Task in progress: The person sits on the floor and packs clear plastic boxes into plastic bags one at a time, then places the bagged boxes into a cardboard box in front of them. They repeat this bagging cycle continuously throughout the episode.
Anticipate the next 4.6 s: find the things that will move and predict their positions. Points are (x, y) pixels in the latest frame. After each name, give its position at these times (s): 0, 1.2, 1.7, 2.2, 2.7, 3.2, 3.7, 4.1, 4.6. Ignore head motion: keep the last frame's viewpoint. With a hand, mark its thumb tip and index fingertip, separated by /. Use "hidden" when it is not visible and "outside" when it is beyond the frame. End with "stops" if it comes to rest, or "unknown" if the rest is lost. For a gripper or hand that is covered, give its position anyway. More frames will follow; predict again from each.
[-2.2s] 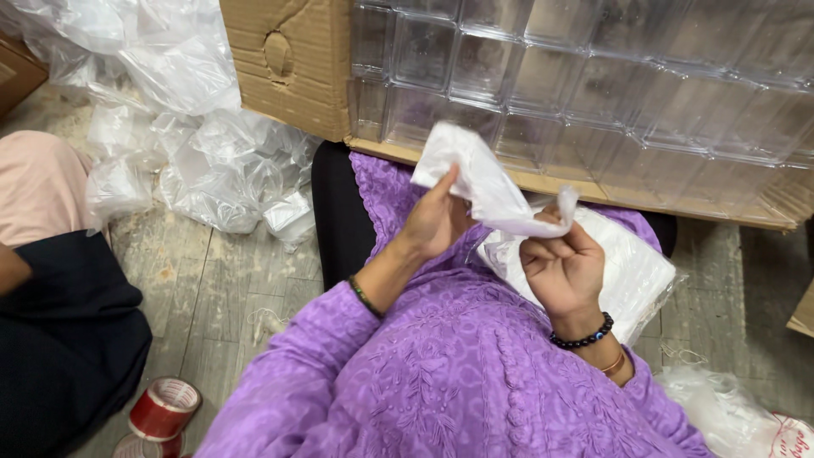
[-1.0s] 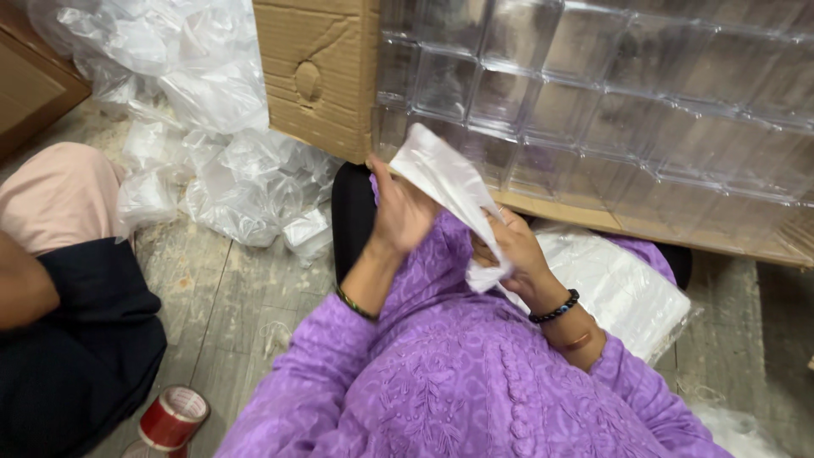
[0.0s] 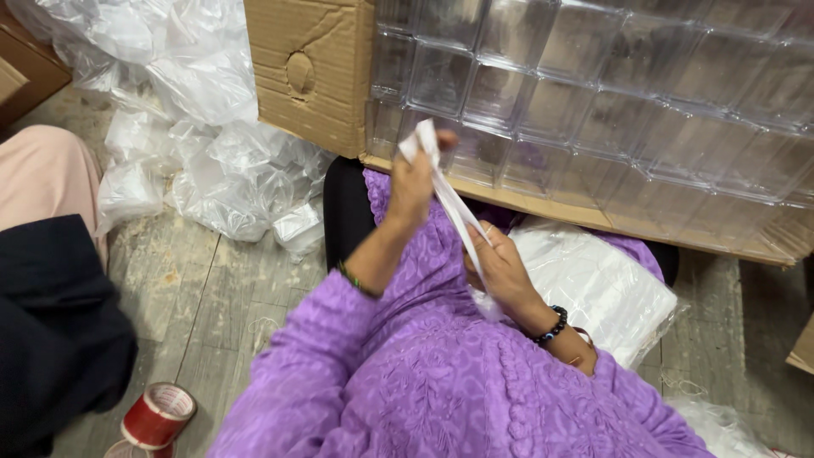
bunch of thin plastic bags: (449, 201) (479, 182) (484, 218) (487, 247) (494, 255) (490, 258) (493, 263) (497, 271) (577, 174)
left hand: (416, 140)/(440, 141) (471, 160)/(480, 162) (469, 165)/(474, 164) (495, 208)/(492, 202) (510, 225)/(494, 222) (511, 229)/(497, 226) (505, 226)/(504, 238) (518, 213)/(529, 210) (620, 130)/(622, 134)
right hand: (470, 235)/(463, 247) (511, 173)/(507, 179) (518, 197)/(515, 191) (534, 216)/(533, 215) (536, 226)/(537, 221) (531, 235)/(525, 233) (539, 236)/(535, 240) (604, 253)/(601, 241) (710, 133)/(706, 138)

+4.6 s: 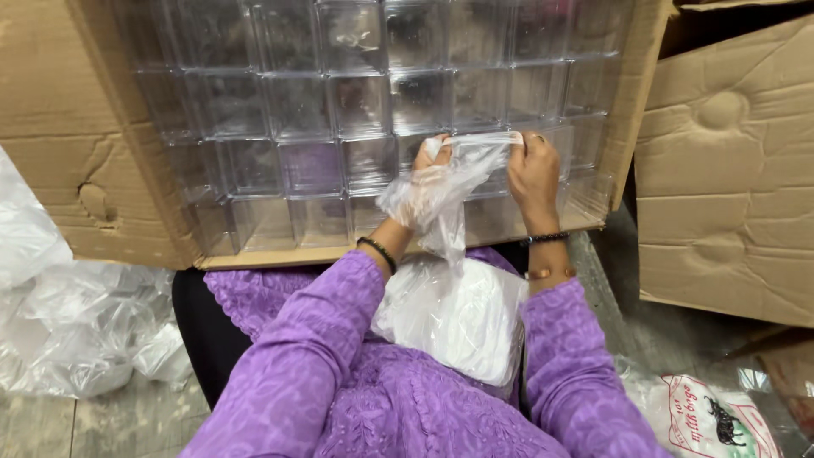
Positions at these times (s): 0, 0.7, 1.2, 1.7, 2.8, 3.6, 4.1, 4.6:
bunch of thin plastic bags: (435, 197) (407, 246) (321, 315) (259, 382) (255, 365) (138, 327) (241, 266) (344, 298)
clear plastic box: (481, 159) (428, 173) (341, 244) (257, 292) hidden hidden hidden hidden
left hand: (453, 151)/(458, 153) (413, 178)/(427, 185) (327, 257)/(349, 255) (212, 309)/(229, 297) (207, 331)/(209, 315) (91, 302)/(77, 267) (237, 306)/(239, 269) (316, 308)/(345, 265)
right hand: (517, 135)/(516, 139) (467, 165)/(470, 167) (371, 226)/(374, 222) (302, 279)/(296, 294) (276, 300)/(278, 294) (411, 183)/(417, 172) outside (411, 16)/outside

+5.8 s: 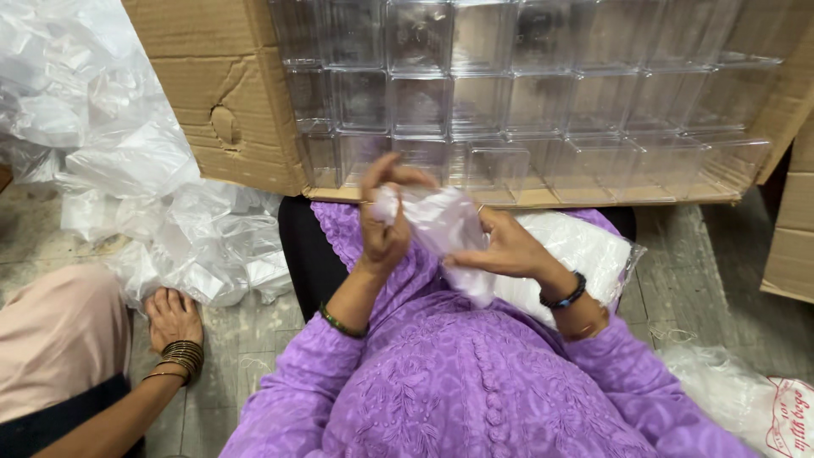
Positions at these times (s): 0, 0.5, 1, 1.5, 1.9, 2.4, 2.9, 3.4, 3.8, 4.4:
bunch of thin plastic bags: (445, 232) (434, 225) (444, 246) (444, 255) (447, 261) (466, 209) (456, 243) (447, 290) (318, 300) (284, 193)
clear plastic box: (496, 173) (496, 173) (496, 173) (496, 173) (496, 173) (494, 166) (465, 195) (442, 253) (267, 197) hidden
left hand: (398, 187)/(395, 155) (405, 177)/(396, 151) (440, 208)/(437, 204) (445, 225)/(445, 208) (417, 215)/(439, 225) (464, 143)/(461, 135) (435, 166)/(439, 176) (406, 244)/(431, 244) (248, 221)/(273, 208) (314, 171)/(307, 167)
right hand: (457, 246)/(458, 213) (439, 248)/(457, 191) (475, 211)/(472, 203) (476, 215)/(470, 216) (498, 206)/(492, 220) (530, 145)/(523, 155) (511, 179)/(497, 165) (443, 206)/(429, 213) (442, 227)/(442, 222) (700, 172)/(731, 166)

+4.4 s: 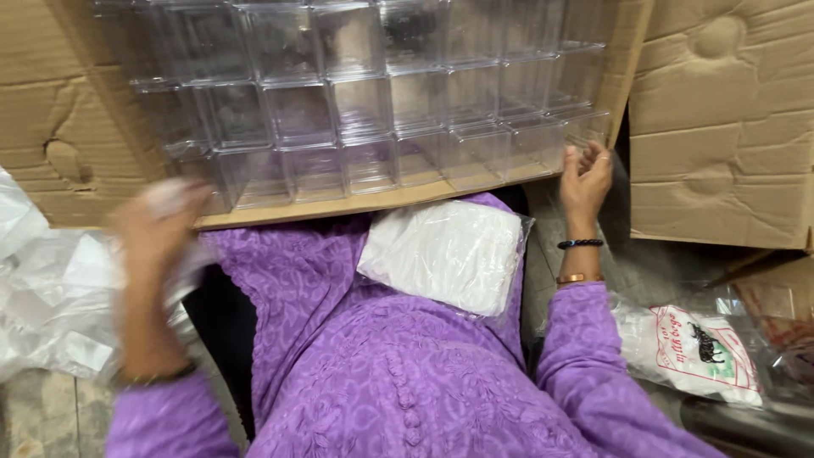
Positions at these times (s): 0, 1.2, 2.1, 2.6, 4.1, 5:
bunch of thin plastic bags: (172, 229) (314, 238) (330, 260) (345, 261) (309, 272) (151, 314)
clear plastic box: hidden (363, 181) (326, 177) (326, 177) (328, 218) (87, 248)
clear plastic box: (534, 146) (427, 172) (387, 171) stops
clear plastic box: (582, 137) (485, 163) (450, 159) stops
left hand: (203, 199)/(195, 196) (347, 187)/(332, 184) (315, 215)/(310, 202) (339, 226)/(335, 217) (313, 224)/(307, 209) (102, 262)/(54, 297)
right hand: (571, 146)/(593, 137) (477, 167)/(512, 138) (355, 223)/(357, 211) (369, 218)/(362, 212) (359, 197)/(361, 196) (364, 214)/(365, 214)

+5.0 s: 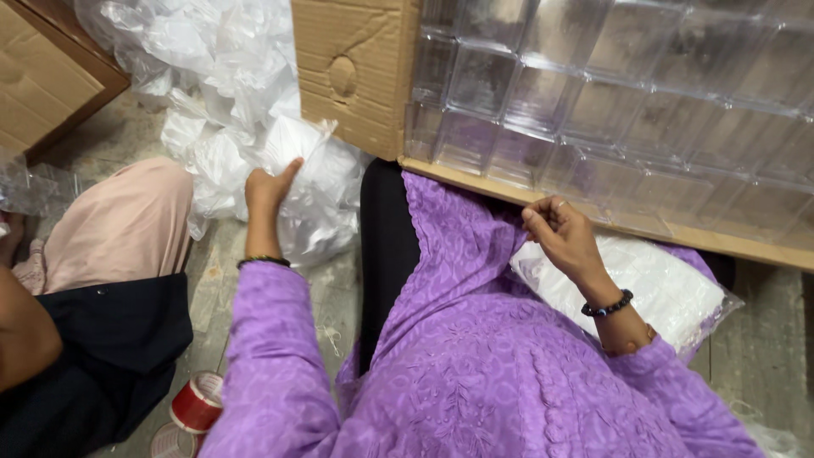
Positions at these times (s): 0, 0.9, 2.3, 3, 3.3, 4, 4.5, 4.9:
bunch of thin plastic bags: (312, 216) (497, 250) (535, 229) (515, 241) (482, 248) (385, 288) (412, 285) (439, 279)
clear plastic box: (609, 184) (609, 184) (578, 184) (562, 197) (519, 199) (403, 223) (479, 173) (500, 214)
left hand: (301, 161)/(261, 173) (512, 203)/(512, 194) (548, 151)/(550, 143) (535, 158)/(537, 173) (493, 160)/(489, 177) (362, 186)/(376, 189) (454, 221)/(455, 207) (477, 220)/(498, 208)
right hand: (529, 214)/(528, 214) (539, 202)/(540, 195) (617, 178)/(620, 177) (607, 194)/(602, 196) (562, 197)/(560, 201) (427, 254)/(427, 204) (497, 184)/(478, 172) (528, 202)/(498, 195)

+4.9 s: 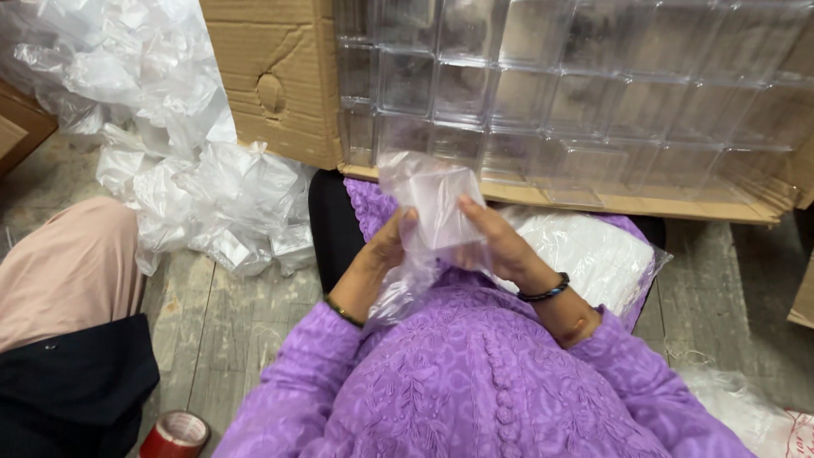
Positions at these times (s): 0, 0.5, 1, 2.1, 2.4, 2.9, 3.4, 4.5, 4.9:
bunch of thin plastic bags: (402, 280) (405, 290) (375, 269) (374, 291) (377, 298) (252, 191) (383, 206) (444, 265) (506, 222)
clear plastic box: (445, 207) (442, 213) (441, 207) (432, 225) (422, 218) (219, 128) hidden hidden hidden
left hand: (429, 216)/(450, 202) (415, 217)/(452, 193) (453, 247)/(440, 174) (414, 189)/(446, 192) (414, 234)/(414, 227) (206, 102)/(201, 126) (352, 137)/(380, 120) (459, 194)/(469, 210) (535, 164)/(542, 161)
right hand: (470, 193)/(445, 190) (453, 259)/(462, 184) (458, 252)/(473, 193) (455, 270)/(451, 207) (428, 259)/(421, 201) (462, 222)/(472, 180) (406, 223)/(403, 173) (500, 206)/(493, 210) (613, 188)/(619, 179)

